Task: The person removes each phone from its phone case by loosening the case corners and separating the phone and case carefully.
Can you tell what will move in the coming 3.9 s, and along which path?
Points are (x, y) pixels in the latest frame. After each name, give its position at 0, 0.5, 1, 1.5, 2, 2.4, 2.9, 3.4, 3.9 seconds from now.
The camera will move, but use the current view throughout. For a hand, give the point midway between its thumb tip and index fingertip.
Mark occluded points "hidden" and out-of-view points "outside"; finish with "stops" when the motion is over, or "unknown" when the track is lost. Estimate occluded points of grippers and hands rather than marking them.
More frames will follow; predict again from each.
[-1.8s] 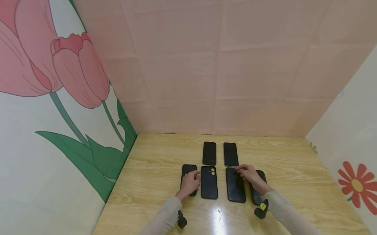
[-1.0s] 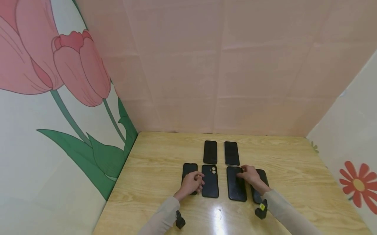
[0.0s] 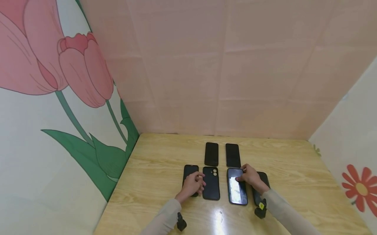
black phone with silver edge: (237, 187) (237, 187) (238, 186) (236, 185) (231, 182) (225, 182) (220, 182) (217, 179) (215, 179)
black phone case: (237, 187) (237, 187) (238, 186) (236, 185) (231, 182) (225, 182) (220, 182) (217, 179) (215, 179)
left hand: (211, 178) (211, 178) (212, 178) (213, 178) (216, 178) (219, 177) (219, 174) stops
right hand: (247, 175) (248, 168) (249, 168) (247, 166) (242, 163) (237, 163) (231, 162) (227, 159) (225, 159)

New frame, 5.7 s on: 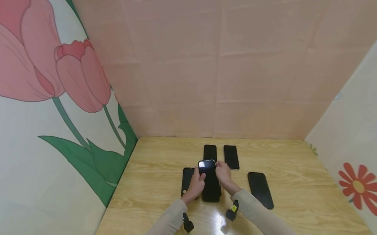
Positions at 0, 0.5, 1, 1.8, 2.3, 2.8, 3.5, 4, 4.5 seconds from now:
black phone with silver edge: (209, 178) (208, 178) (208, 178) (203, 172) (202, 170) (204, 169) (203, 170) stops
black phone case: (209, 178) (208, 178) (208, 178) (203, 172) (202, 170) (204, 169) (203, 170) stops
left hand: (211, 172) (210, 172) (210, 172) (205, 168) (203, 165) (206, 166) (204, 166) stops
right hand: (224, 167) (222, 166) (220, 166) (219, 172) (217, 174) (224, 174) (221, 174) (219, 175) (220, 171)

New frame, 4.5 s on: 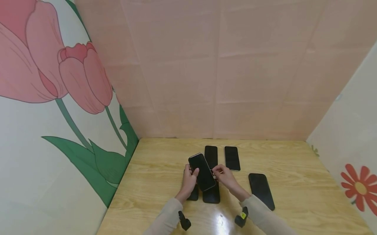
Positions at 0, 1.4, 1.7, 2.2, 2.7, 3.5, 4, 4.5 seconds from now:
black phone with silver edge: (202, 172) (202, 173) (204, 173) (204, 172) (206, 173) (210, 173) (220, 167) (233, 160)
right hand: (221, 172) (218, 178) (220, 178) (219, 177) (221, 178) (226, 179) (236, 173) (248, 165)

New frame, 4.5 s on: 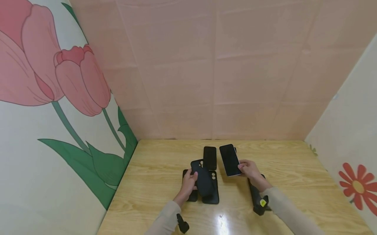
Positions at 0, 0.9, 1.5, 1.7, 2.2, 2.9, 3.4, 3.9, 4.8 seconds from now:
black phone with silver edge: (231, 160) (246, 157) (248, 158) stops
black phone case: (203, 178) (204, 180) (203, 181) (204, 180) (204, 181) (205, 181) (206, 182) (210, 183) (222, 186)
left hand: (203, 170) (204, 172) (204, 172) (204, 172) (206, 172) (206, 172) (208, 173) (210, 176) (222, 178)
right hand: (246, 166) (260, 160) (262, 161) (263, 161) (266, 162) (267, 163) (269, 164) (269, 164) (270, 170)

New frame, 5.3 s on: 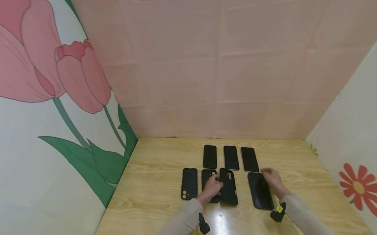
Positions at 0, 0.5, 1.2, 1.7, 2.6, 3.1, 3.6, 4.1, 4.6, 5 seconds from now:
black phone case: (229, 187) (233, 188) (232, 188) (234, 189) (234, 193) stops
left hand: (229, 180) (231, 181) (232, 183) (234, 183) (230, 188) (228, 187) (227, 187) (224, 187) stops
right hand: (271, 172) (271, 173) (270, 174) (269, 176) (268, 179) (267, 179) (269, 178) (270, 173) (271, 172) (268, 170)

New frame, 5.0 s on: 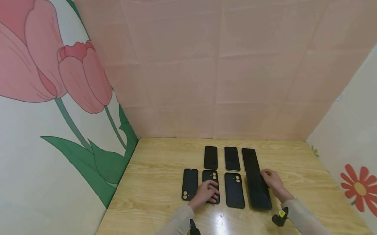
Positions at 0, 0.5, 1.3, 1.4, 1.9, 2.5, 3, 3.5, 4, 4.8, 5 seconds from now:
dark phone in black case: (259, 191) (246, 187) (226, 186) (225, 186) (221, 184) (221, 183) (219, 180) (217, 176) (218, 180) (220, 184) (220, 184)
left hand: (224, 187) (226, 185) (228, 181) (229, 180) (226, 180) (226, 180) (225, 178) (222, 175) (224, 176) (223, 180) (225, 180)
right hand: (269, 171) (257, 168) (239, 169) (238, 168) (234, 167) (234, 171) (232, 168) (229, 169) (225, 162) (226, 166) (228, 165)

